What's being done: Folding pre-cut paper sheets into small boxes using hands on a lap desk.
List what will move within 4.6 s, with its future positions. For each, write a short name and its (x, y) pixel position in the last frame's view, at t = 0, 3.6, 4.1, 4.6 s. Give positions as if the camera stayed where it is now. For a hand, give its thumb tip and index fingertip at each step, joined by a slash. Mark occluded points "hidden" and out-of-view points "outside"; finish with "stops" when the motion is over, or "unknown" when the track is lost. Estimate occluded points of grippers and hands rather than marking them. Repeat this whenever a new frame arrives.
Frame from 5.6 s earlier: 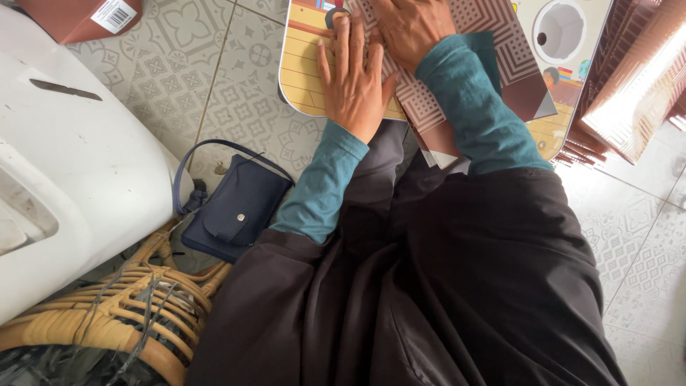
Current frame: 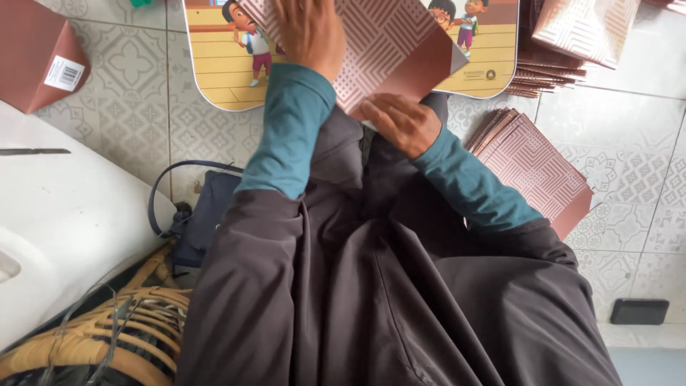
copper patterned paper box blank: (381, 48) (365, 52) (373, 49) (371, 41)
left hand: (343, 9)/outside outside unknown

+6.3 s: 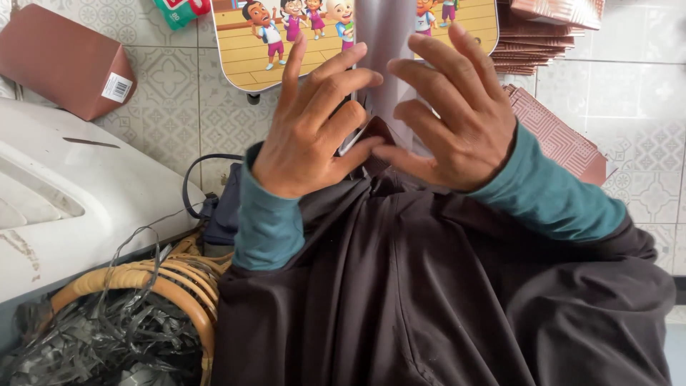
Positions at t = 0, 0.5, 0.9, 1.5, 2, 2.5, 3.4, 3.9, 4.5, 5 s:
copper patterned paper box blank: (386, 80) (406, 79) (395, 81) (404, 82) (411, 83) (416, 81) (408, 84) (413, 78) (420, 70) (421, 66)
left hand: (383, 133)/(360, 128) (377, 142)/(369, 135) (363, 98)/(376, 68) (371, 139)/(378, 103) (374, 120)/(381, 101) (371, 116)/(378, 112) (370, 119)/(371, 118) (375, 119)/(375, 123) (392, 103)/(395, 108) (412, 169)/(395, 110)
right hand: (373, 140)/(407, 111) (439, 137)/(389, 137) (453, 100)/(401, 74) (407, 115)/(408, 86) (409, 114)/(420, 91) (412, 123)/(414, 96) (415, 119)/(413, 112) (404, 110)/(414, 115) (407, 115)/(417, 117) (429, 113)/(433, 97)

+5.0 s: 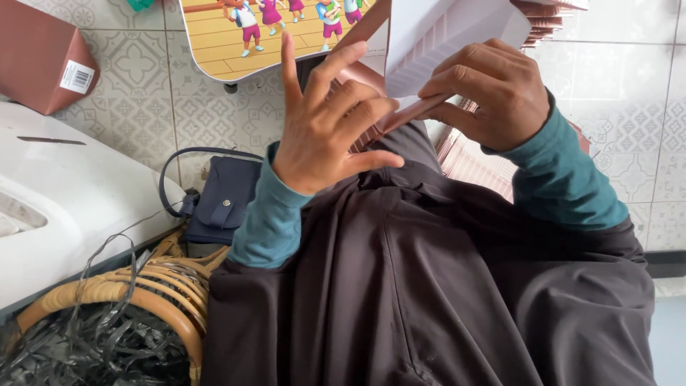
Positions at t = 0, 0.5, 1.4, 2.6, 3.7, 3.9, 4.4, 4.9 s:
copper patterned paper box blank: (418, 59) (409, 58) (413, 71) (399, 151) (393, 156) (388, 157) (389, 148) (403, 163)
left hand: (410, 166)/(392, 104) (394, 117)/(395, 115) (394, 126)/(394, 128) (371, 125)/(378, 117) (373, 121)/(380, 113) (373, 121)/(379, 112) (371, 119)/(379, 110) (365, 106)/(378, 99)
right hand: (425, 108)/(429, 91) (422, 120)/(427, 101) (410, 128)/(409, 132) (414, 117)/(420, 100) (392, 110)/(394, 106) (392, 109)/(392, 106) (394, 108)/(395, 105) (430, 100)/(435, 101)

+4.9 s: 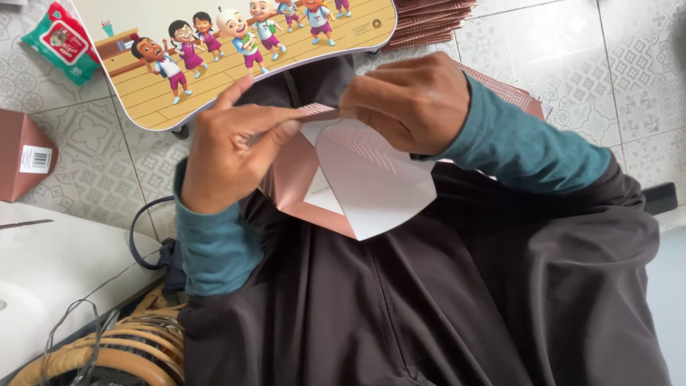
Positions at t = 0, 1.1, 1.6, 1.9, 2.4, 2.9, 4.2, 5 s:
copper patterned paper box blank: (343, 172) (298, 84) (338, 101) (336, 100) (338, 101) (352, 97) (344, 87) (331, 87)
left hand: (294, 125)/(304, 115) (318, 136)/(320, 157) (325, 144)/(321, 158) (323, 155)/(332, 159) (308, 125)/(313, 124) (339, 144)/(331, 106) (319, 128)/(319, 123) (311, 133)/(315, 134)
right hand: (353, 105)/(356, 107) (359, 214)/(332, 107) (391, 171)/(352, 167) (389, 177)/(351, 171) (374, 127)/(337, 89) (348, 150)/(356, 108) (359, 122)/(354, 111) (341, 123)/(350, 125)

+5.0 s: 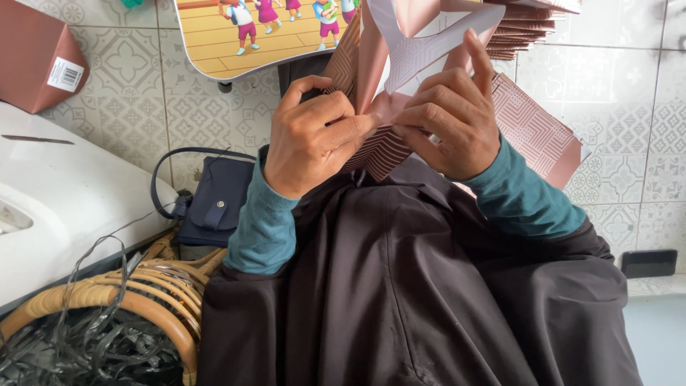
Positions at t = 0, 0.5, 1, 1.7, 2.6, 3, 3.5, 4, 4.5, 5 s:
copper patterned paper box blank: (397, 77) (403, 73) (392, 73) (395, 66) (372, 61) (375, 59) (379, 59) (375, 59) (374, 71) (376, 112)
left hand: (366, 118)/(372, 120) (376, 113)/(394, 111) (362, 111)/(372, 102) (375, 112)/(373, 105) (414, 138)/(382, 92) (387, 110)/(386, 94) (391, 110)/(391, 107) (391, 108)/(391, 106) (383, 126)/(384, 122) (340, 100)/(342, 57)
right hand: (393, 115)/(403, 120) (386, 111)/(390, 124) (412, 105)/(415, 113) (404, 116)/(405, 124) (394, 110)/(407, 91) (420, 108)/(416, 74) (412, 111)/(421, 90) (408, 113)/(417, 97) (412, 124)/(411, 122) (395, 186)/(405, 164)

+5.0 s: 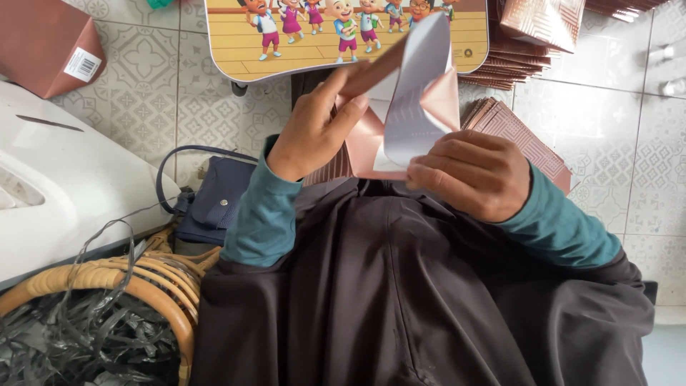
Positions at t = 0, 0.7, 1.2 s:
copper patterned paper box blank: (394, 118) (401, 155) (405, 157)
left hand: (360, 104)/(365, 65) (368, 125)/(388, 108) (370, 127)/(392, 110)
right hand: (408, 189)/(419, 168) (414, 111)/(424, 89) (414, 119)/(423, 94)

